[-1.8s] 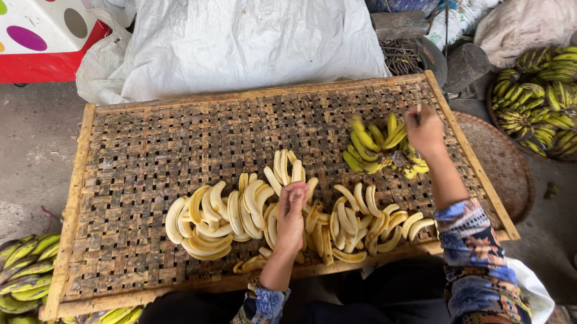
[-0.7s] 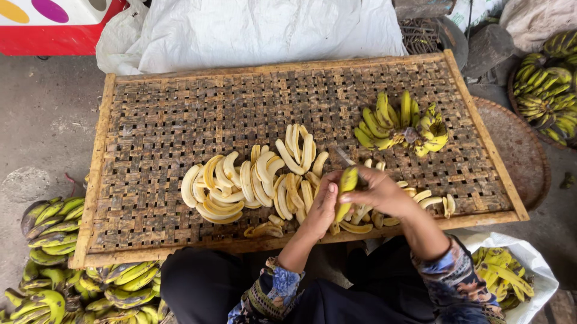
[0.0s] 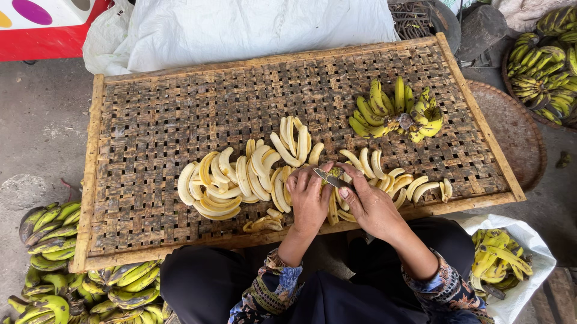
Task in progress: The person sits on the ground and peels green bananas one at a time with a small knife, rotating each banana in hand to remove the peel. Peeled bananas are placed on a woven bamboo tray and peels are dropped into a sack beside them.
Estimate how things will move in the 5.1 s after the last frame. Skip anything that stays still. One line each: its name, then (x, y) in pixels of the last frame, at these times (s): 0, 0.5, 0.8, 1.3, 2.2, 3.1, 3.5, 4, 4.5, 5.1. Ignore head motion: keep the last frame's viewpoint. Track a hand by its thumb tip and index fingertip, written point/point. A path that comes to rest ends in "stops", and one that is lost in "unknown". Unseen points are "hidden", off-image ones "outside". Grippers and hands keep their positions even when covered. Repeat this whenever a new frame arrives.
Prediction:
small knife: (335, 182) (352, 180) (374, 177) (429, 190) (355, 187) (375, 182) (468, 191) (493, 252) (570, 265) (325, 236)
banana: (332, 177) (331, 180) (303, 169) (306, 184) (322, 195) (333, 186) (321, 190) (309, 193) (316, 198) (308, 200)
banana peel: hidden hidden hidden hidden hidden (353, 175) (451, 168) (497, 251) (494, 253) hidden
left hand: (331, 184)/(329, 163) (337, 186)/(334, 168) (294, 173)/(291, 156) (283, 171)/(289, 160) (309, 178)/(317, 170) (331, 180)/(325, 157) (311, 171)/(321, 159) (301, 173)/(307, 163) (300, 174)/(305, 163) (287, 177)/(295, 171)
right hand: (342, 190)/(344, 164) (352, 172)/(342, 174) (382, 160)/(373, 168) (407, 185)/(418, 179) (341, 187)/(336, 187) (352, 182)/(349, 174) (449, 181)/(464, 170) (484, 245)/(515, 249) (547, 234)/outside (330, 243)/(326, 216)

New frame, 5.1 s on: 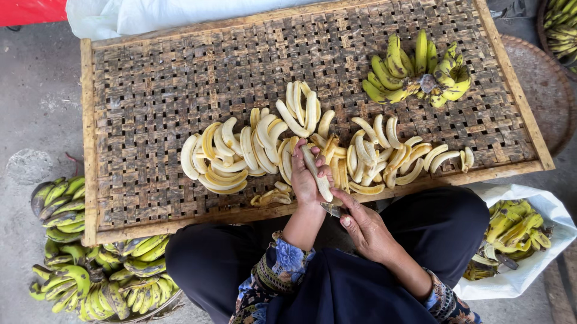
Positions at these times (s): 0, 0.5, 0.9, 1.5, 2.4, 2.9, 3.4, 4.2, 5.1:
small knife: (335, 211) (340, 211) (341, 212) (340, 204) (347, 183) (345, 168) (362, 158) (421, 69) (370, 140)
banana: (316, 173) (320, 175) (321, 174) (327, 176) (338, 181) (343, 185) (333, 172) (293, 104) (300, 104)
banana: (394, 57) (394, 57) (394, 57) (394, 57) (394, 57) (394, 57) (394, 57) (393, 70) (360, 151)
left hand: (295, 149)/(302, 142) (297, 151)/(306, 144) (296, 152)/(306, 144) (304, 151)/(313, 143) (324, 151)/(336, 147) (326, 154)/(337, 151) (319, 148)/(334, 144) (296, 107)/(287, 99) (366, 159)/(353, 134)
right hand: (340, 218)/(336, 190) (345, 215)/(339, 194) (345, 218)/(340, 195) (345, 210)/(345, 190) (350, 189)/(347, 170) (347, 175)/(346, 157) (350, 162)/(329, 144) (375, 51)/(394, 34) (364, 159)/(366, 129)

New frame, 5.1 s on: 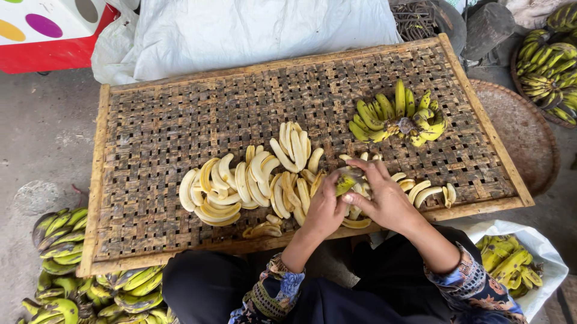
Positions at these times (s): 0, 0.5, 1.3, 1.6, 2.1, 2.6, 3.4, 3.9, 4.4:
small knife: (355, 175) (338, 184) (409, 170) (367, 180) (344, 196) (369, 180) (464, 219) (546, 253) (321, 242)
banana: (345, 184) (331, 187) (293, 171) (312, 190) (318, 199) (331, 196) (307, 190) (311, 202) (302, 204)
banana peel: hidden hidden (375, 158) (372, 174) (337, 189) (345, 196) (503, 256) hidden hidden
left hand: (353, 192)/(339, 169) (340, 193)/(332, 171) (286, 177)/(272, 160) (295, 178)/(302, 165) (301, 190)/(320, 183) (329, 187)/(329, 176) (299, 175)/(305, 162) (291, 180)/(300, 167) (277, 183)/(288, 173)
right hand: (350, 192)/(351, 165) (344, 193)/(345, 171) (419, 153)/(405, 160) (350, 186)/(360, 170) (329, 198)/(333, 190) (349, 184)/(348, 179) (487, 250)/(504, 256) (573, 254)/(562, 232) (326, 251)/(323, 224)

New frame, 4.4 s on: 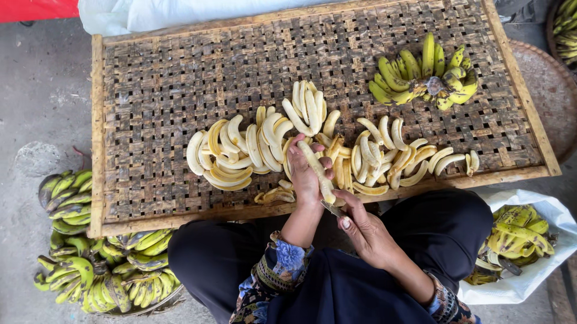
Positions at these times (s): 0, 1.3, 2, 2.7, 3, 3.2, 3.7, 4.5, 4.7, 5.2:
small knife: (335, 211) (351, 197) (355, 169) (409, 77) (420, 83) (416, 83) (447, 50) (358, 139) (357, 142) (352, 139)
banana: (316, 171) (338, 182) (343, 189) (304, 136) (309, 124) (312, 123) (312, 118) stops
banana: hidden hidden hidden (408, 62) (408, 63) (409, 63) (430, 45) (341, 142) (340, 144) (343, 147)
left hand: (290, 148)/(300, 138) (320, 152)/(335, 147) (332, 156)/(342, 152) (292, 124)/(292, 123) (302, 118)/(290, 109) (304, 122)/(294, 112) (318, 128)/(320, 122) (352, 154)/(340, 132) (351, 151)/(337, 131) (343, 153)/(341, 133)
right hand: (341, 219)/(338, 192) (350, 199)/(350, 177) (349, 175)/(349, 155) (375, 94)/(388, 69) (381, 104)/(394, 69) (385, 104)/(397, 67) (424, 55)/(442, 28) (366, 145)/(357, 121) (363, 151)/(359, 125) (361, 148)/(360, 135)

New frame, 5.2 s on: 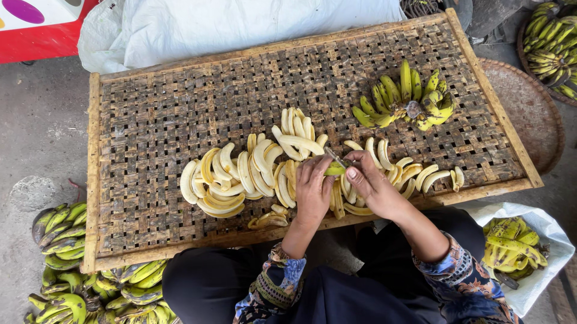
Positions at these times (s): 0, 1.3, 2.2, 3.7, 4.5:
small knife: (339, 161) (349, 180) (392, 160) (345, 232) (336, 229)
banana: (332, 169) (326, 185) (344, 181) (315, 191) (318, 194)
banana peel: hidden hidden (360, 175) (510, 242) hidden
left hand: (333, 174)/(329, 156) (315, 181)/(320, 168) (346, 179)/(337, 151) (291, 171)/(295, 160) (294, 173)/(303, 164)
right hand: (348, 169)/(346, 157) (338, 182)/(346, 172) (368, 166)/(369, 160) (353, 240)/(347, 212) (341, 236)/(339, 214)

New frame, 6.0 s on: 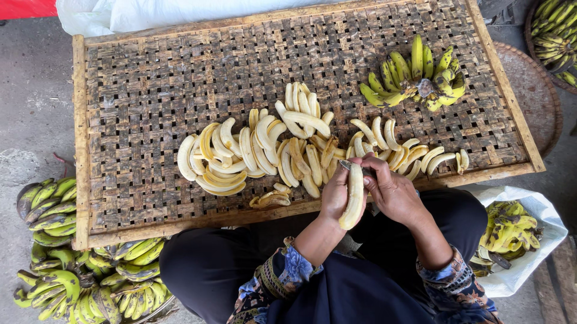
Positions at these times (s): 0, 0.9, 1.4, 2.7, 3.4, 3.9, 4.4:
small knife: (359, 171) (397, 112) (382, 131) (344, 137) (408, 130) (351, 163) (364, 154)
banana: (353, 196) (293, 132) (292, 127) stops
banana: (371, 95) (371, 95) (353, 114) (337, 151) (284, 146) (323, 158) (330, 166)
left hand: (346, 161)/(358, 161) (276, 121)/(269, 113) (329, 136)/(321, 119) (339, 157)/(336, 138) (269, 138)/(267, 123) (313, 158)/(324, 138) (318, 151)/(322, 139)
right hand: (362, 180)/(366, 161) (387, 107)/(379, 94) (374, 117)/(360, 117) (352, 147)/(347, 141) (415, 126)/(405, 118) (340, 162)/(347, 155) (345, 157)/(350, 151)

